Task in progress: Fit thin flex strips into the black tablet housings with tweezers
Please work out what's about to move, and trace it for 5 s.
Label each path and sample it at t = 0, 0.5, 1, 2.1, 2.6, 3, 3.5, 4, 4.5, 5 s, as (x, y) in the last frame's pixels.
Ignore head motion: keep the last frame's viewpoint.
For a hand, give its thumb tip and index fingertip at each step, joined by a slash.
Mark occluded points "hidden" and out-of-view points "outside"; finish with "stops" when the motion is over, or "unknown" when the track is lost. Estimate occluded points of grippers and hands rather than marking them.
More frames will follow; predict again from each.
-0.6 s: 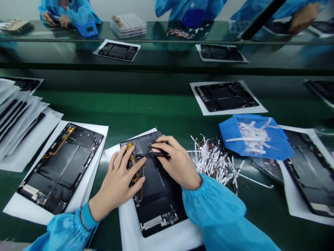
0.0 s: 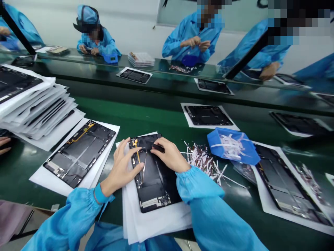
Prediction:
black tweezers: (158, 148) (169, 179) outside (203, 234) (239, 158) (258, 143) (183, 173) (179, 173) stops
black flex strip: hidden (163, 198) (174, 198) (174, 192) (169, 183) (166, 177) (163, 170) (150, 151) stops
white backing strip: hidden (163, 196) (174, 197) (174, 192) (216, 143) (237, 138) hidden hidden hidden hidden
left hand: (140, 163)/(142, 152) (173, 216)/(173, 215) (175, 216)/(187, 215) (172, 206)/(181, 205) unknown

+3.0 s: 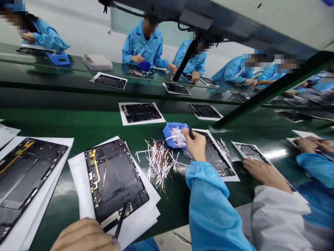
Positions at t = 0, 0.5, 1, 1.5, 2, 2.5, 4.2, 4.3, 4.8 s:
black tweezers: (190, 133) (142, 175) (139, 175) (139, 176) (138, 176) (140, 180) (133, 158) (133, 157) (146, 153)
black tablet housing with white sheet: (115, 181) (115, 181) (115, 181) (115, 181) (115, 181) (115, 181) (116, 188) (117, 187) (24, 88)
thin copper flex strip: (104, 178) (104, 178) (104, 178) (104, 178) (104, 178) (104, 178) (101, 188) (101, 190) (12, 89)
black flex strip: (122, 186) (120, 179) (110, 160) (109, 161) (108, 161) (109, 160) hidden hidden hidden
right hand: (184, 129)/(183, 131) (140, 170)/(135, 166) (137, 174)/(131, 168) (138, 174)/(131, 167) (138, 174)/(131, 167) (143, 178)/(132, 170) (128, 155)/(128, 156) (128, 156)/(127, 155) (139, 147)/(135, 150)

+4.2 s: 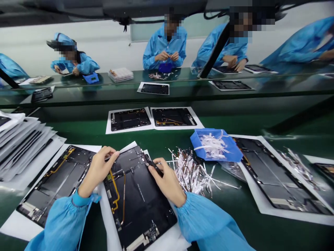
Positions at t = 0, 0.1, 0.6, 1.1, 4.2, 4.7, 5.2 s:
black tweezers: (156, 169) (156, 168) (171, 166) (165, 162) (190, 188) (210, 184) (221, 197)
black tablet housing with white sheet: (139, 198) (140, 197) (70, 106) (47, 121) stops
thin copper flex strip: (124, 197) (125, 201) (63, 109) hidden hidden hidden hidden
thin copper flex strip: hidden hidden hidden hidden hidden (200, 192) (210, 176)
left hand: (120, 152)/(118, 156) (118, 153)/(118, 157) (33, 82)/(32, 83) unknown
right hand: (150, 165)/(150, 166) (150, 166)/(149, 165) (163, 159)/(158, 161) (158, 157)/(155, 160) (191, 193)/(195, 201) (196, 184)/(204, 199) (199, 186)/(201, 188)

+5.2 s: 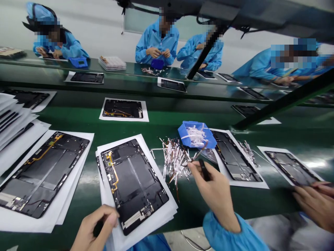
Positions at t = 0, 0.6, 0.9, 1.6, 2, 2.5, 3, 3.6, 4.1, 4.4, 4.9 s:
black tweezers: (204, 171) (143, 204) (146, 200) (149, 193) (148, 194) (141, 189) (138, 186) stops
thin copper flex strip: (196, 156) (129, 187) (123, 182) (126, 181) (128, 184) (125, 182) (124, 178) stops
right hand: (188, 164)/(188, 167) (132, 205)/(128, 206) (140, 200)/(129, 205) (134, 200)/(137, 198) (134, 199)/(138, 197) (126, 192)/(130, 193) (123, 189)/(129, 191) stops

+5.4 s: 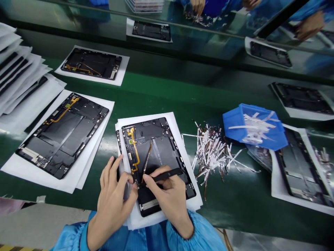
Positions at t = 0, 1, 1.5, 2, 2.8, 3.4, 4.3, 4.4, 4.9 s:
black tweezers: (164, 176) (163, 176) (142, 187) (156, 203) (167, 214) outside (250, 168) (162, 201) (167, 168)
thin copper flex strip: (147, 160) (145, 161) (126, 200) (134, 197) (146, 205) hidden hidden hidden (145, 174)
white backing strip: hidden hidden (120, 208) (133, 198) (146, 206) (293, 189) hidden hidden hidden
left hand: (129, 182)/(131, 184) (129, 182)/(132, 182) (126, 210)/(132, 206) (128, 203)/(132, 196) (139, 208)/(146, 199) (136, 197)/(151, 189) (136, 203)/(134, 164) (127, 213)/(131, 161) (126, 221)/(136, 182)
right hand: (145, 174)/(150, 178) (144, 175)/(149, 178) (137, 183)/(139, 185) (145, 193)/(140, 197) (153, 202)/(150, 208) (313, 177)/(304, 178) (220, 154)/(217, 146) (162, 189)/(150, 182) (151, 164)/(150, 166)

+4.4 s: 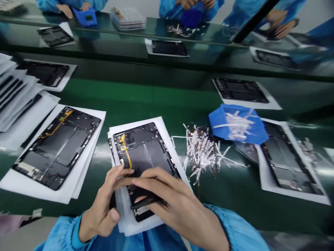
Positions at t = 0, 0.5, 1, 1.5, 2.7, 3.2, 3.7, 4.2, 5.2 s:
black tweezers: (146, 202) (151, 170) (151, 157) (151, 155) (143, 152) (143, 152) (143, 152) (142, 152) (142, 146)
thin copper flex strip: hidden (134, 178) (136, 173) (136, 172) (136, 169) (136, 168) (136, 168) (136, 169) (136, 164)
left hand: (115, 216)/(119, 166) (119, 226)/(128, 187) (122, 232)/(133, 187) (124, 229)/(133, 186) (122, 199)/(136, 186) (125, 197)/(137, 186) (126, 197)/(136, 186) (135, 187)/(137, 167) (133, 181)/(137, 167)
right hand: (147, 190)/(136, 185) (138, 168)/(136, 170) (139, 156)/(138, 157) (140, 154)/(138, 154) (140, 151)/(138, 151) (139, 151)/(138, 151) (140, 151)/(138, 151) (138, 151)/(134, 147) (136, 145)/(136, 144)

